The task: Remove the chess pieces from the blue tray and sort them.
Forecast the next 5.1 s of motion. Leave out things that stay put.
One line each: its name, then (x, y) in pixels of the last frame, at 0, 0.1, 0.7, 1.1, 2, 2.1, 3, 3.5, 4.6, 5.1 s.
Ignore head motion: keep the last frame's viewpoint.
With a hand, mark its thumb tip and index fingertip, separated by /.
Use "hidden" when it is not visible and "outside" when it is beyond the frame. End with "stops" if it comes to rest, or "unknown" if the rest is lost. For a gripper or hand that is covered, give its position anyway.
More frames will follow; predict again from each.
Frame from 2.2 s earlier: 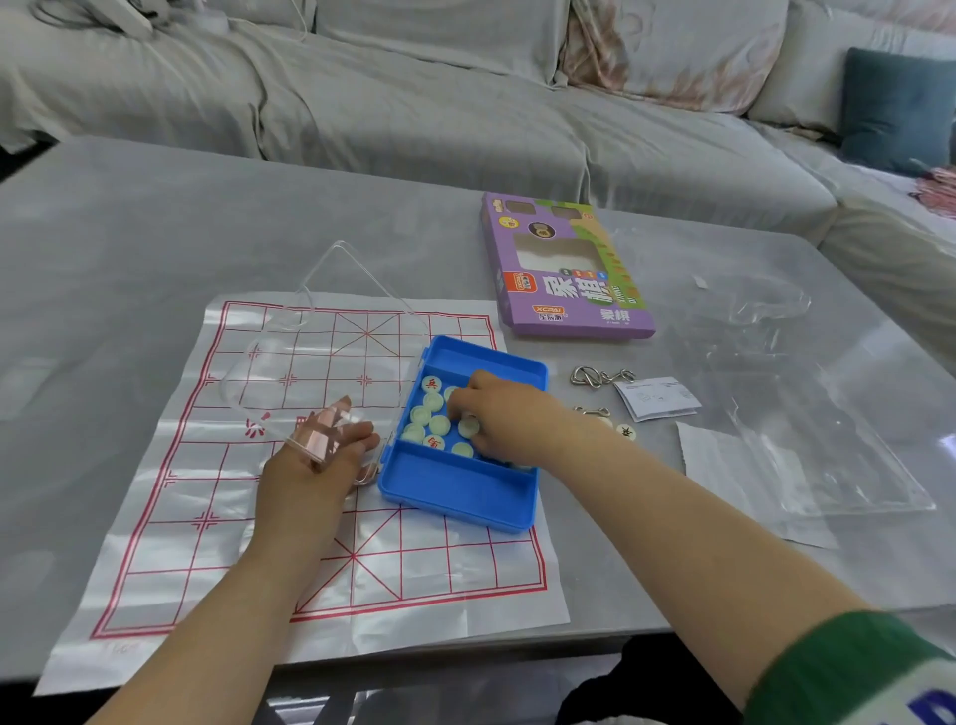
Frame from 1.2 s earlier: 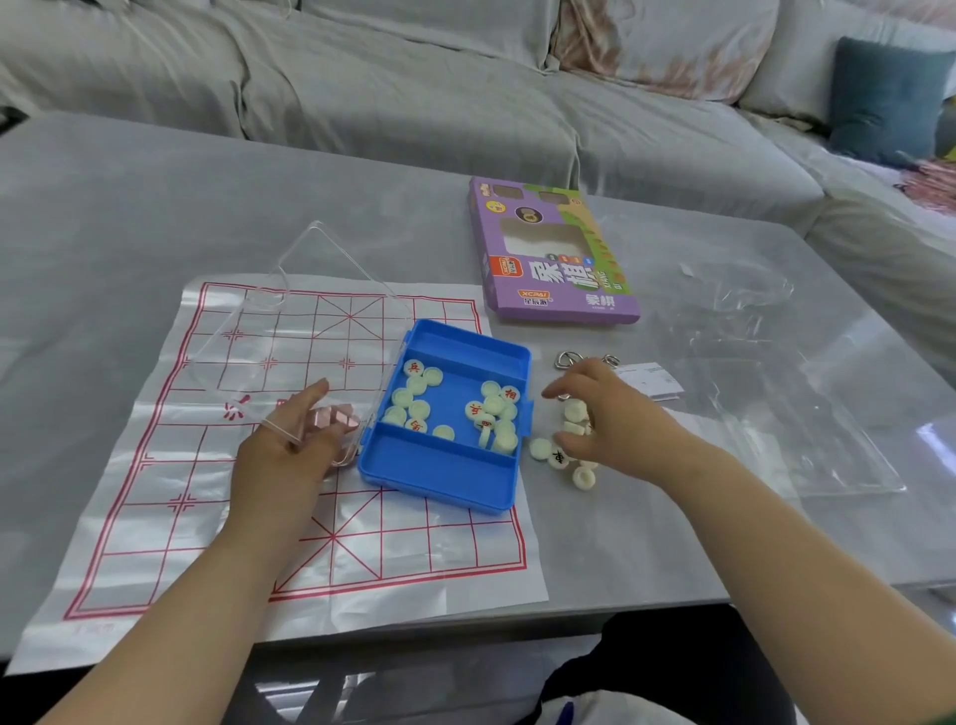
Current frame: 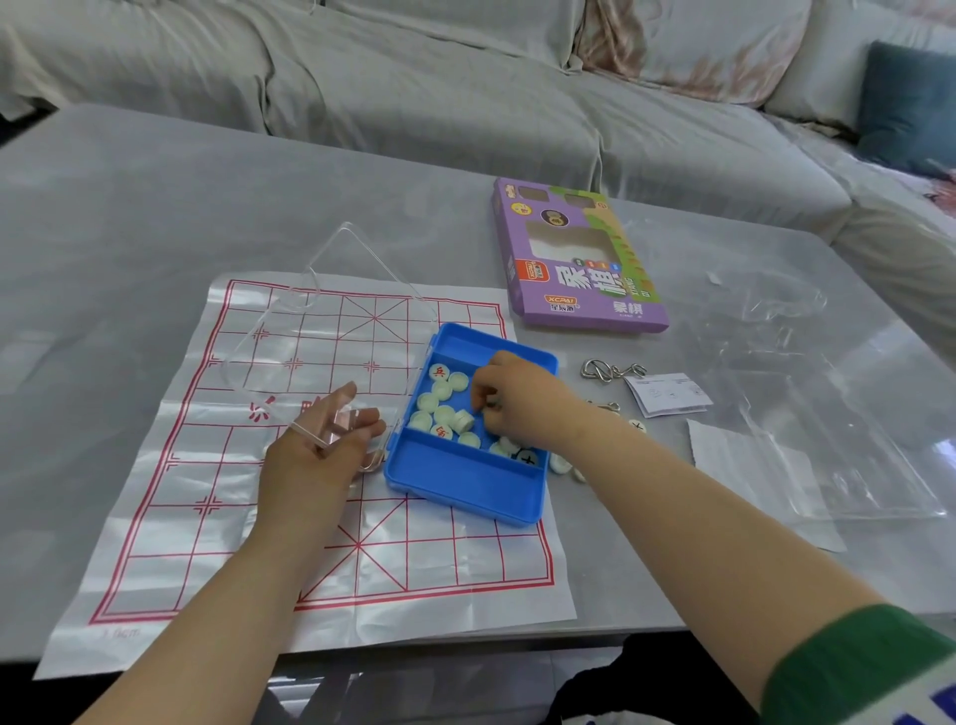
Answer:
handful of round chess pieces: (598, 471) (598, 471) (598, 471) (617, 443) (599, 459) (598, 471) hidden hidden (594, 476) (594, 476)
round cream chess piece: hidden hidden hidden hidden hidden hidden (461, 405) (470, 399) (577, 369) (574, 361)
right hand: (486, 410)/(472, 403) (496, 396)/(481, 392) (593, 432)/(575, 404) (572, 508)/(554, 414) (599, 494)/(590, 394) (604, 500)/(584, 402) (444, 425)/(417, 371) (459, 404)/(443, 392) (579, 365)/(563, 347) (514, 427)/(484, 394)

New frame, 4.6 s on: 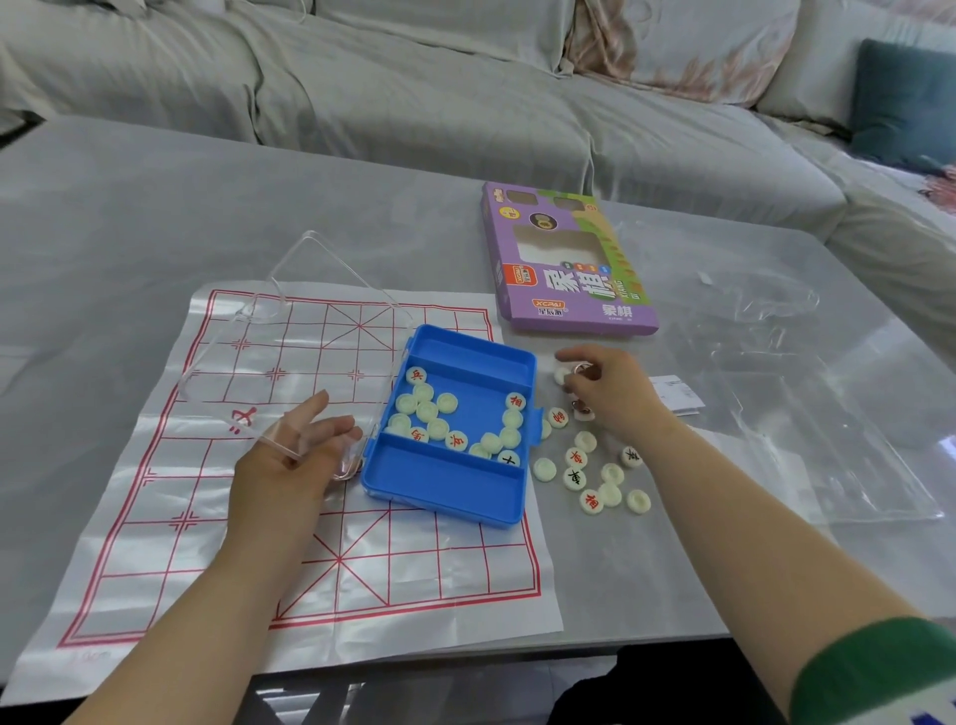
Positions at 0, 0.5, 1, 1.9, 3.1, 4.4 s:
round cream chess piece: hidden hidden hidden hidden (500, 448) (557, 378)
right hand: (566, 370)/(551, 352) (500, 434)/(470, 401) (453, 439)/(426, 405) (453, 423)/(447, 403) (491, 447)/(475, 413) (544, 374)/(547, 371)

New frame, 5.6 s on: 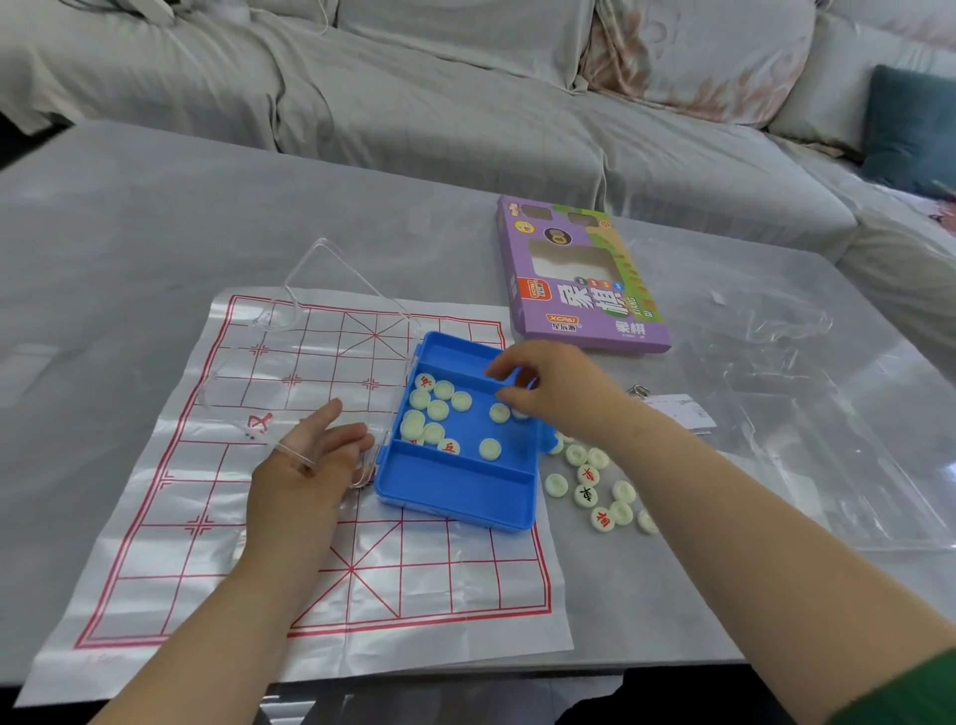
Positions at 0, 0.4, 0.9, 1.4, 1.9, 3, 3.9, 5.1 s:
right hand: (495, 385)/(480, 368) (420, 439)/(403, 382) (439, 434)/(429, 405) (446, 420)/(446, 407) (462, 395)/(448, 387) (468, 421)/(449, 393) (446, 442)/(435, 420) (577, 402)/(570, 383)

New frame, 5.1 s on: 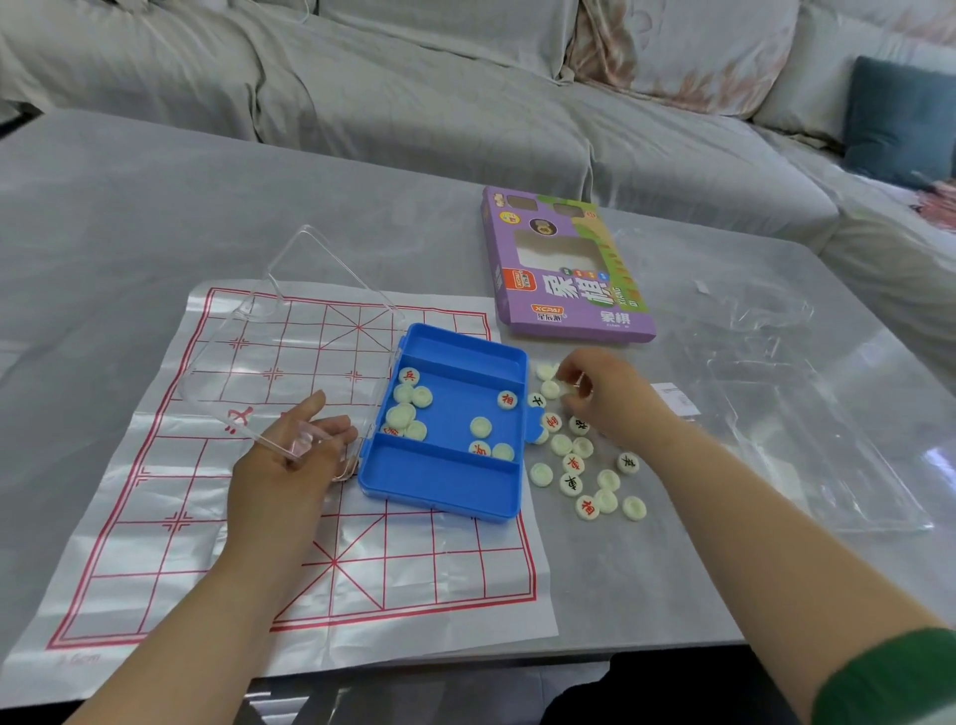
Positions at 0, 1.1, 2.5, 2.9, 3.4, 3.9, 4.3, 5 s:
round cream chess piece: hidden (418, 427) (584, 509) (560, 530) stops
round cream chess piece: hidden hidden (462, 437) (462, 437) (462, 437) (462, 437) (443, 419) (648, 519)
right hand: (562, 392)/(555, 373) (410, 425)/(384, 396) (577, 494)/(576, 493) (585, 554)/(570, 553) (588, 512)/(580, 507) (462, 441)/(433, 409) (441, 411)/(428, 396) (646, 535)/(644, 524)

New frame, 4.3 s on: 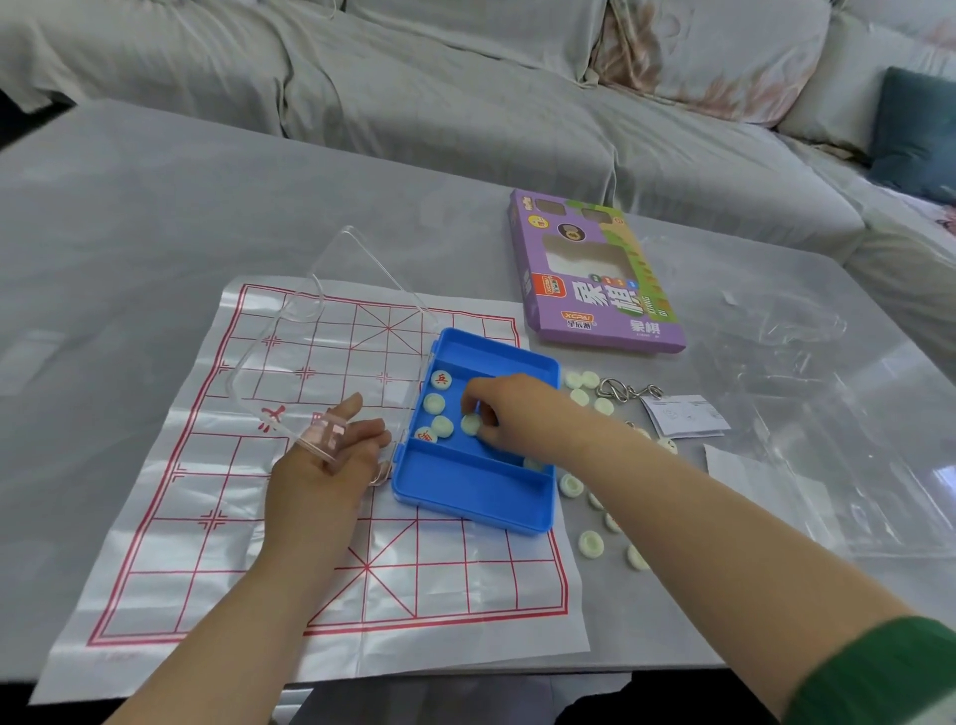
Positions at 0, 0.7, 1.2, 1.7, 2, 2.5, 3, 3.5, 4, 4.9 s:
round cream chess piece: (472, 425) (681, 536) (704, 554) hidden hidden hidden hidden hidden hidden hidden
round cream chess piece: (442, 426) (442, 426) (442, 426) (442, 426) (447, 414) (438, 418) (434, 419) (499, 390) (622, 479) (644, 496)
right hand: (472, 417)/(458, 401) (679, 552)/(680, 541) (692, 531)/(679, 504) (443, 426)/(428, 386) (422, 418)/(426, 377) (449, 415)/(437, 402) (430, 427)/(422, 398) (495, 391)/(497, 381) (620, 481)/(617, 466) (676, 494)/(676, 484)

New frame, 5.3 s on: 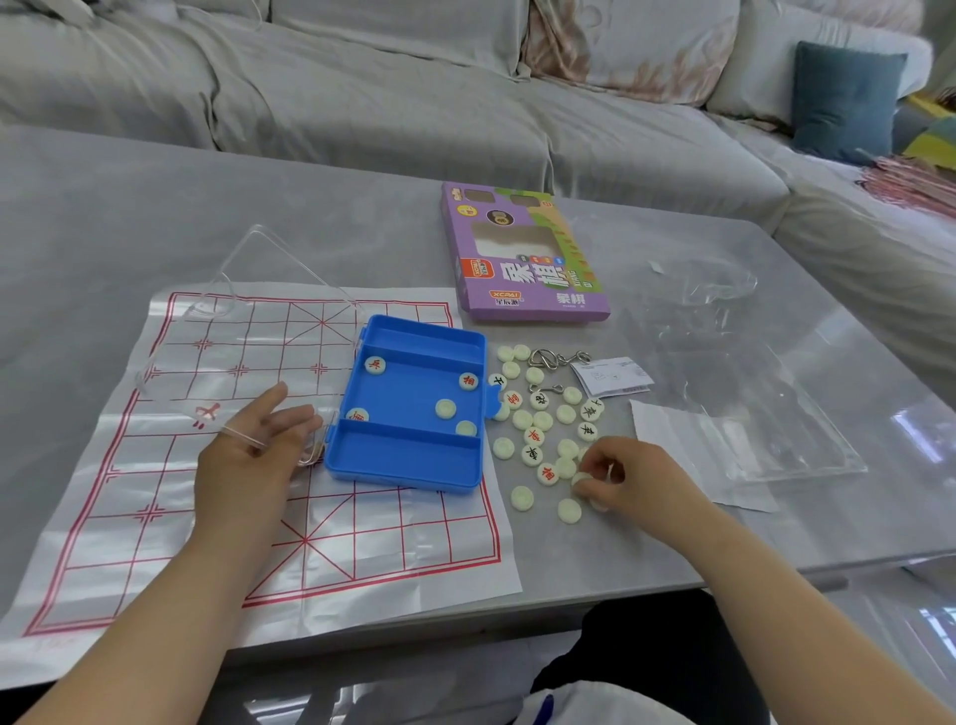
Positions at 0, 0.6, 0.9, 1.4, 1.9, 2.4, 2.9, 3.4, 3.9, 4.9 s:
round cream chess piece: (445, 408) (445, 408) (415, 406) (371, 403) (415, 393) (500, 408) (493, 405) hidden hidden hidden
round chess piece with red character: (357, 416) (357, 416) (357, 416) (352, 414) (375, 412) (375, 412) (375, 412) (393, 410) (504, 421) (513, 426)
right hand: (571, 478)/(579, 471) (435, 394)/(421, 371) (410, 404)/(401, 391) (348, 408)/(351, 389) (403, 394)/(395, 385) (496, 409)/(490, 391) (487, 382)/(482, 368) (380, 407)/(372, 397) (493, 426)/(484, 416) (448, 418)/(442, 400)

